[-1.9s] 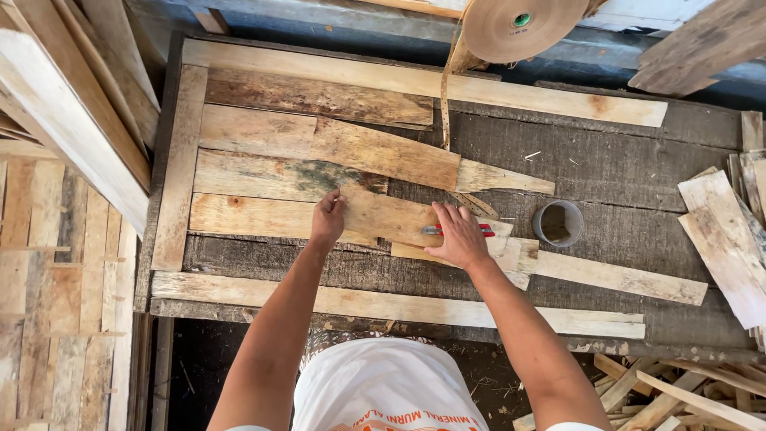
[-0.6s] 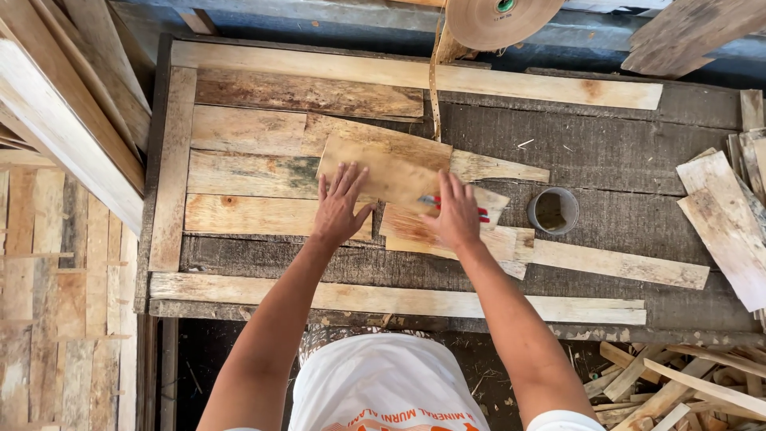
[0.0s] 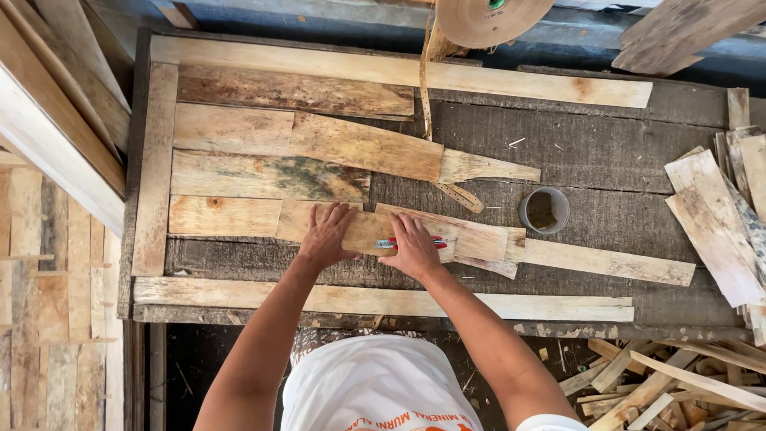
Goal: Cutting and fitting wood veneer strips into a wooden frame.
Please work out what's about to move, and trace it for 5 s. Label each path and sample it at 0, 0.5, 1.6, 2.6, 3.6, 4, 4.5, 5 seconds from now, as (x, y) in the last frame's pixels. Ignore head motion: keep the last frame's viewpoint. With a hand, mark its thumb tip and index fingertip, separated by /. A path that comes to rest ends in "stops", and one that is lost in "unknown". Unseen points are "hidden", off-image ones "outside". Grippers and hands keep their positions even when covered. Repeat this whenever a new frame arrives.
red utility knife: (410, 243) (387, 242) (297, 255) (292, 255) (349, 242) stops
yellowish veneer strip with a clipped corner: (365, 232) (341, 235) (260, 252) stops
left hand: (358, 260)/(354, 205) (335, 258)/(327, 209) (256, 275)/(242, 228) (247, 272)/(233, 225) (250, 268)/(238, 229) (267, 260)/(253, 224) stops
right hand: (380, 262)/(393, 213) (357, 263)/(365, 213) (271, 278)/(276, 228) (265, 278)/(271, 226) (347, 243)/(346, 228) (352, 244)/(353, 223) (355, 241)/(359, 217) (353, 242)/(357, 217)

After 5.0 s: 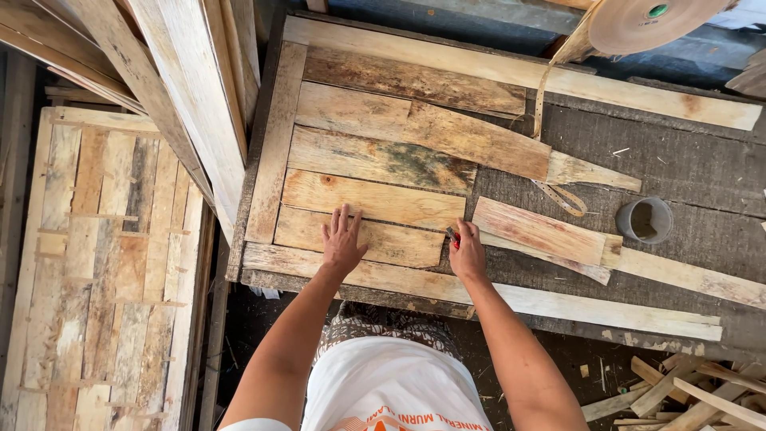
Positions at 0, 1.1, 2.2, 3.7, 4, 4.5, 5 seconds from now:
red utility knife: (455, 239) (457, 241) (472, 205) (469, 223) (467, 238) (466, 254) (471, 244)
left hand: (368, 247)/(359, 209) (368, 248)/(359, 211) (379, 225)/(367, 175) (389, 260)/(390, 234) (396, 265)/(403, 242) (395, 268)/(402, 244) (405, 261)/(401, 252)
right hand: (453, 241)/(460, 218) (456, 243)/(461, 222) (469, 207)/(474, 188) (464, 224)/(468, 211) (457, 240)/(469, 235) (458, 256)/(467, 249) (467, 245)/(474, 240)

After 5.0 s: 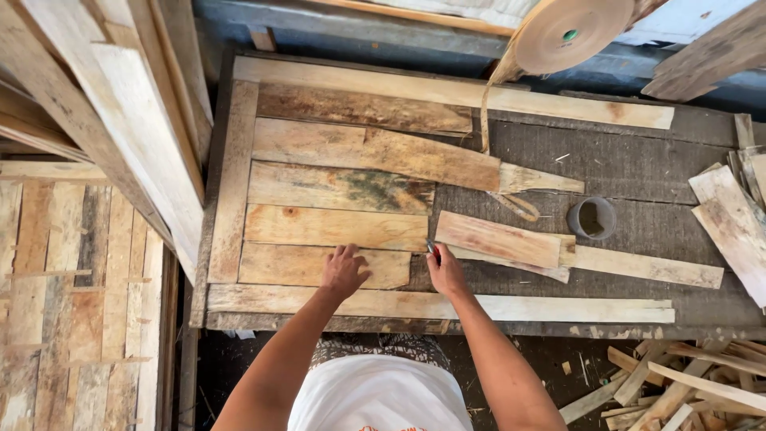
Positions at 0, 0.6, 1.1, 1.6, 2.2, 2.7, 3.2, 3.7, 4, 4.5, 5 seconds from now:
red utility knife: (432, 250) (463, 230) (460, 214) (463, 210) (429, 206) (421, 168) (425, 116) (430, 135) (447, 174) (472, 201) (471, 177)
wide brown veneer strip: (431, 159) (431, 159) (425, 153) (414, 158) (368, 158) (363, 115) (372, 62) hidden hidden hidden hidden
long tapered veneer strip: (521, 178) (521, 178) (521, 178) (521, 178) (521, 178) (521, 178) (521, 178) (521, 178) (521, 178) (521, 178) (478, 162)
left hand: (370, 275)/(365, 266) (373, 254)/(358, 260) (383, 239)/(377, 244) (388, 224)/(375, 226) (334, 179)/(345, 187) (331, 136)/(341, 143) (340, 81)/(349, 89) (344, 84)/(349, 82) (353, 127)/(356, 127) (382, 196)/(382, 192) (383, 199)/(379, 193)
right hand: (427, 251)/(434, 245) (464, 199)/(459, 205) (472, 181)/(466, 185) (472, 178)/(469, 181) (436, 171)/(431, 176) (429, 137)/(425, 143) (433, 84)/(427, 93) (440, 101)/(433, 103) (448, 143)/(443, 145) (462, 198)/(464, 201) (457, 191)/(480, 151)

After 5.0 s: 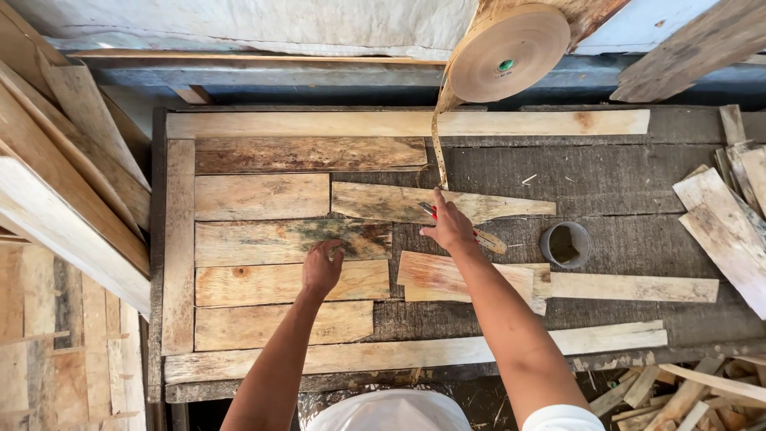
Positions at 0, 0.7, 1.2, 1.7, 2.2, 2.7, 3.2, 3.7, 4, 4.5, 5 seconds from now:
red utility knife: (434, 215) (447, 230) (462, 235) (475, 260) (457, 262) (410, 272) (401, 293) (410, 294) (433, 287) (482, 279) (480, 287)
long tapered veneer strip: (434, 206) (432, 220) (439, 209) (439, 224) (420, 225) (368, 243) (383, 257) (379, 253) (405, 246) (444, 230) (450, 234)
left hand: (341, 250)/(338, 242) (333, 230)/(326, 229) (335, 234)/(334, 236) (331, 241)/(331, 238) (317, 247)/(317, 247) (357, 279)/(343, 229) (343, 282)/(352, 265) (352, 294)/(342, 239) (367, 284)/(361, 235) (421, 267)/(411, 221) (429, 272)/(420, 224)
right hand: (420, 232)/(441, 187) (428, 242)/(434, 201) (450, 230)/(461, 231) (470, 226)/(474, 235) (458, 228)/(459, 234) (403, 240)/(404, 246) (408, 254)/(400, 253) (414, 261)/(414, 267) (437, 255)/(435, 261) (479, 247)/(475, 246) (482, 258)/(478, 256)

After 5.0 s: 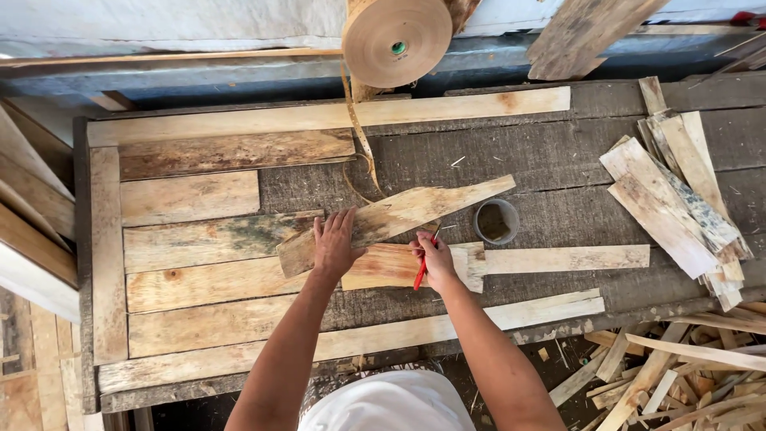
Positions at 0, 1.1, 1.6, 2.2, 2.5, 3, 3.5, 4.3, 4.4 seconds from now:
red utility knife: (423, 263) (467, 245) (508, 228) (511, 176) (505, 160) (496, 152) (493, 156) stops
long tapered veneer strip: (391, 215) (431, 208) (478, 182) (468, 159) (464, 157) stops
small clear plastic cup: (496, 221) (516, 223) (567, 223) (580, 209) stops
left hand: (366, 252)/(351, 205) (411, 242)/(396, 199) (455, 213)/(445, 171) (442, 184)/(438, 145) (438, 173)/(446, 140) (463, 177)/(479, 148) stops
right hand: (421, 235)/(418, 234) (462, 227)/(487, 211) (512, 207)/(512, 205) (506, 178)/(513, 163) (502, 171)/(512, 146) (495, 167)/(506, 138) (496, 167)/(502, 136) (497, 174)/(505, 145) (497, 175)/(505, 146)

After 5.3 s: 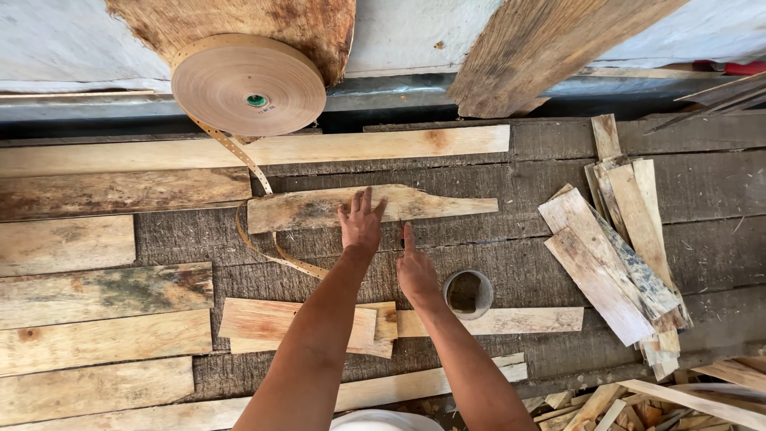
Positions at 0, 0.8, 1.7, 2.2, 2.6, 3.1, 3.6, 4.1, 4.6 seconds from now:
right hand: (402, 259)/(414, 225) (402, 225)/(412, 191) (398, 217)/(408, 185) (396, 222)/(407, 191) (400, 255)/(410, 222) (401, 226)/(411, 195) (398, 215)/(409, 185) (397, 216)/(409, 185) (396, 226)/(405, 193)

